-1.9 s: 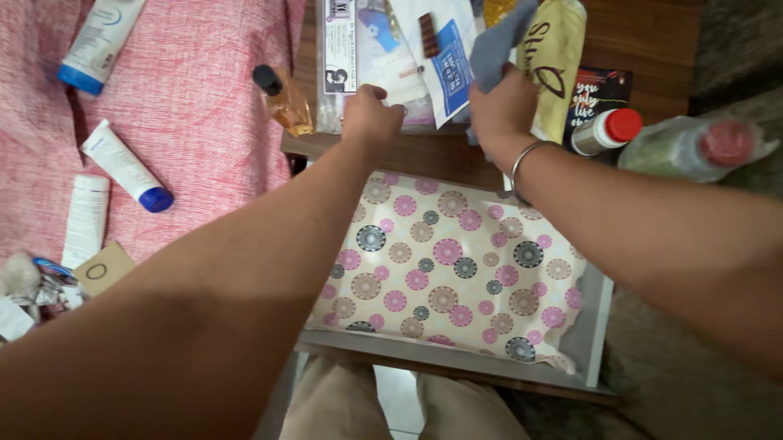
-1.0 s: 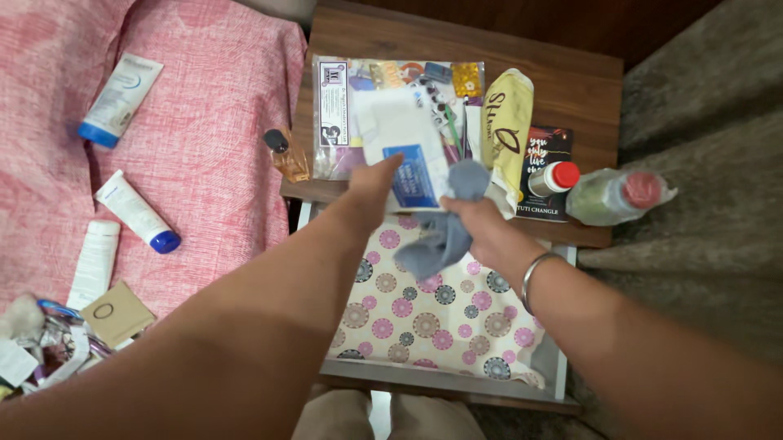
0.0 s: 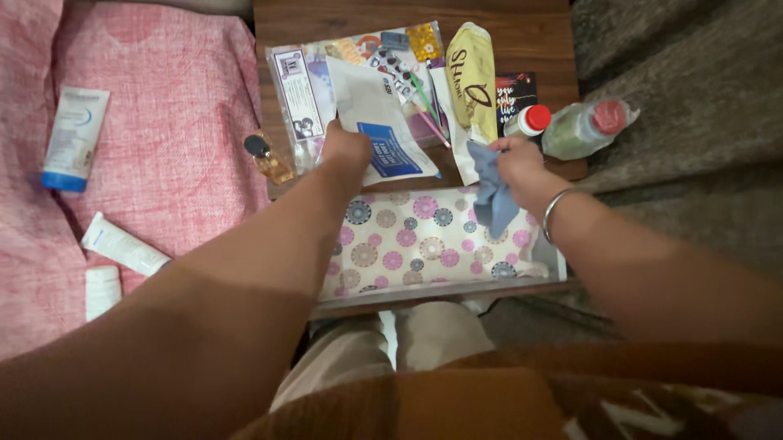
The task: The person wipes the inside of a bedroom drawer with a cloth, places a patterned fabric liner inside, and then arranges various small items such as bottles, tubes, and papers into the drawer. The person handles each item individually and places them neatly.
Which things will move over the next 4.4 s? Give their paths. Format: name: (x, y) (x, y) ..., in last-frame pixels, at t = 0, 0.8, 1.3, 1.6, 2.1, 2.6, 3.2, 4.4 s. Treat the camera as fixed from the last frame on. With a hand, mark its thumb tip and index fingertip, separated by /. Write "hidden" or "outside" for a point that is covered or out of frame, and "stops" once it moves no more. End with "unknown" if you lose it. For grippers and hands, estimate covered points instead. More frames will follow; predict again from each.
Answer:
blue-grey cloth: (492, 193) (641, 179) (658, 63) (569, 11) (630, 125) (633, 128) outside (523, 129)
white and blue SBI envelope: (377, 122) (479, 24) (480, 31) (478, 25) (489, 37) (430, 48) (307, 3) outside
plastic-wrapped green bottle with red cap: (587, 128) (621, 123) (625, 4) outside outside stops
small white jar with red lid: (527, 122) (527, 122) (527, 122) (527, 122) (527, 122) (579, 81) outside outside
yellow and white packet: (471, 95) (471, 95) (471, 95) (471, 95) (471, 95) (471, 95) (471, 95) (485, 75)
left hand: (358, 136)/(351, 119) (419, 86)/(409, 62) (409, 97)/(393, 82) (406, 107)/(390, 89) (414, 111)/(370, 79) (375, 105)/(363, 94) (314, 43)/(320, 45) (469, 84)/(464, 93)
right hand: (496, 166)/(486, 152) (596, 143)/(624, 120) (609, 21)/outside (548, 6)/outside (575, 90)/(587, 80) (577, 88)/(601, 58) outside (510, 94)/(511, 105)

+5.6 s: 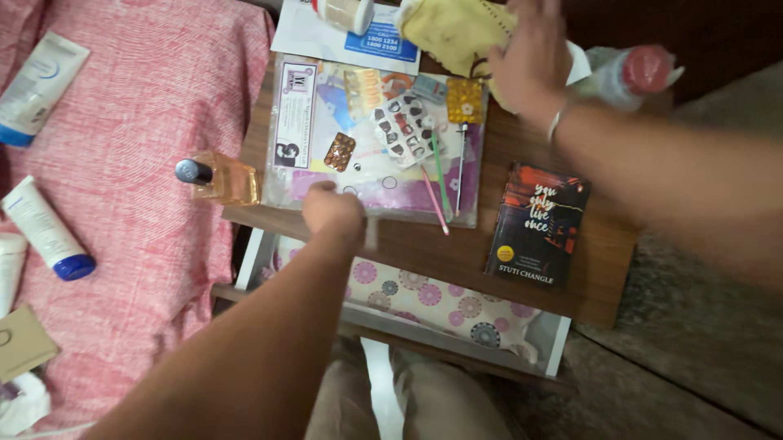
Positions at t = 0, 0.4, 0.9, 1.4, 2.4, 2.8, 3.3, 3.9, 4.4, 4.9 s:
blue-grey cloth: hidden (496, 224) (476, 218) (456, 211) (501, 235) (473, 245) (491, 215) (514, 173) (415, 203) (394, 260)
yellow and white packet: (465, 37) (481, 60) stops
clear plastic document folder with pill strips: (376, 141) (376, 141) (376, 141) (376, 141) (376, 141) (376, 141) (378, 143) (365, 146) (357, 185) (349, 190)
bunch of pens and thin brushes: (445, 181) (453, 174) (515, 173) (500, 179) stops
left hand: (347, 199)/(334, 187) (382, 188)/(364, 177) (375, 189)/(366, 189) (369, 198)/(365, 203) (358, 184)/(338, 178) (400, 165)/(399, 163) (395, 206)/(396, 214) (368, 152)/(372, 164) (306, 179)/(312, 182) (291, 205)/(302, 221)
right hand: (494, 50)/(518, 10) (428, 202)/(443, 184) (496, 189)/(514, 179) (380, 217)/(384, 191) (513, 193)/(516, 195) (486, 204)/(489, 206) (472, 189)/(464, 167) (540, 137)/(530, 134) (418, 173)/(422, 146) (343, 311)/(334, 269)

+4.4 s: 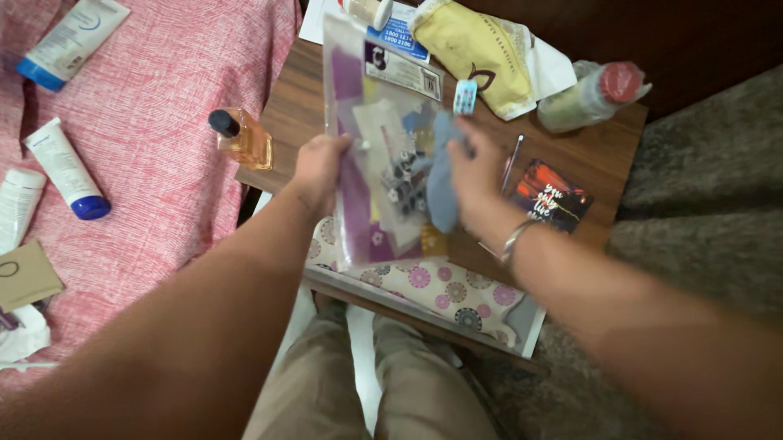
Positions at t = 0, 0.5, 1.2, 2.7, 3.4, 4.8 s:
blue-grey cloth: (443, 171) (416, 225) (361, 219) (406, 84) (420, 64) (365, 205)
clear plastic document folder with pill strips: (389, 153) (374, 165) (372, 160) (359, 141) (362, 140) (368, 157)
left hand: (348, 139)/(352, 143) (322, 171)/(326, 190) (290, 196)/(328, 217) (331, 198)/(309, 178) (341, 184)/(307, 132) (317, 196)/(317, 207)
right hand: (449, 143)/(455, 119) (365, 268)/(360, 230) (334, 258)/(322, 221) (389, 120)/(397, 95) (393, 80)/(389, 46) (372, 226)/(364, 205)

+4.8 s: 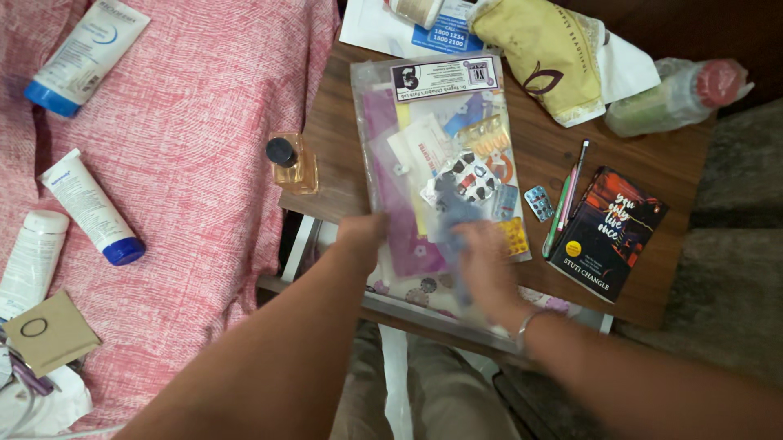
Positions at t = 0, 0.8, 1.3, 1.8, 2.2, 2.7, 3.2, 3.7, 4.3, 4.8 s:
blue-grey cloth: (455, 229) (520, 146) (495, 144) (402, 236) (486, 121) (386, 163) (475, 117) (412, 201) (434, 128) (561, 242)
clear plastic document folder with pill strips: (440, 165) (450, 138) (432, 162) (423, 170) (418, 171) (424, 168) (412, 163) (432, 151) (423, 164) (451, 175)
left hand: (389, 213)/(386, 223) (469, 209)/(475, 152) (460, 253)/(440, 214) (347, 239)/(355, 244) (368, 250)/(376, 248) (337, 238)/(370, 244) (365, 237)/(376, 240) (339, 228)/(379, 240) (382, 242)/(391, 247) (401, 257)/(409, 253)
right hand: (464, 252)/(455, 230) (549, 123)/(538, 102) (495, 179)/(489, 156) (433, 259)/(424, 253) (456, 148)/(447, 113) (372, 201)/(347, 182) (445, 150)/(456, 114) (394, 236)/(368, 217) (419, 161)/(401, 135) (591, 229)/(579, 227)

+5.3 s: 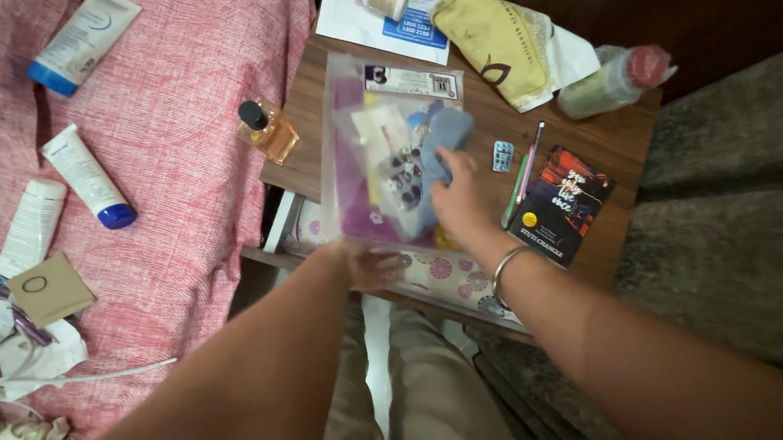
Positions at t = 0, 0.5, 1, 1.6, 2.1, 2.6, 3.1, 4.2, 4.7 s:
blue-grey cloth: (439, 153) (396, 193) (465, 154) (377, 109) (508, 27) (516, 104) (516, 104) (516, 104) hidden
clear plastic document folder with pill strips: (394, 156) (396, 148) (390, 161) (391, 155) (394, 149) (413, 198) (458, 206) (451, 302) (397, 311)
drawer with patterned liner: (410, 271) (410, 271) (410, 271) (410, 271) (410, 271) (410, 271) (422, 285) (417, 318) (419, 322)
left hand: (380, 238)/(398, 248) (316, 215)/(332, 222) (332, 243)/(339, 246) (330, 241)/(337, 246) (331, 234)/(337, 240) (370, 282)/(373, 282) (394, 349)/(395, 307) (363, 425)/(378, 374) outside/(372, 387)
right hand: (441, 180)/(443, 148) (397, 231)/(373, 204) (451, 186)/(438, 158) (364, 134)/(341, 117) (468, 66)/(459, 34) (459, 240)/(454, 251) (520, 235)/(515, 220) (513, 326)/(508, 315) (450, 318)/(448, 298)

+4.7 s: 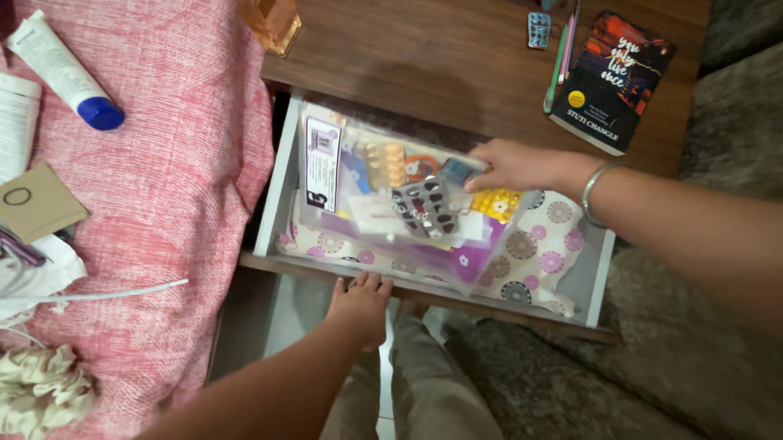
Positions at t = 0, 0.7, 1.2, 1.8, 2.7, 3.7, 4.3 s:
blue-grey cloth: hidden hidden hidden outside (381, 90) (402, 79) (409, 89)
yellow and white packet: outside outside outside outside outside outside (481, 22)
clear plastic document folder with pill strips: (410, 196) (380, 212) (387, 204) stops
left hand: (372, 326)/(386, 277) (370, 304)/(375, 291) (379, 278)/(379, 268) (460, 94)/(442, 76) (391, 4)/(383, 41) (401, 10)/(390, 18) (407, 22)/(400, 14)
right hand: (469, 191)/(467, 176) (428, 229)/(416, 204) (439, 174)/(439, 167) outside outside outside (471, 25)/(528, 41)

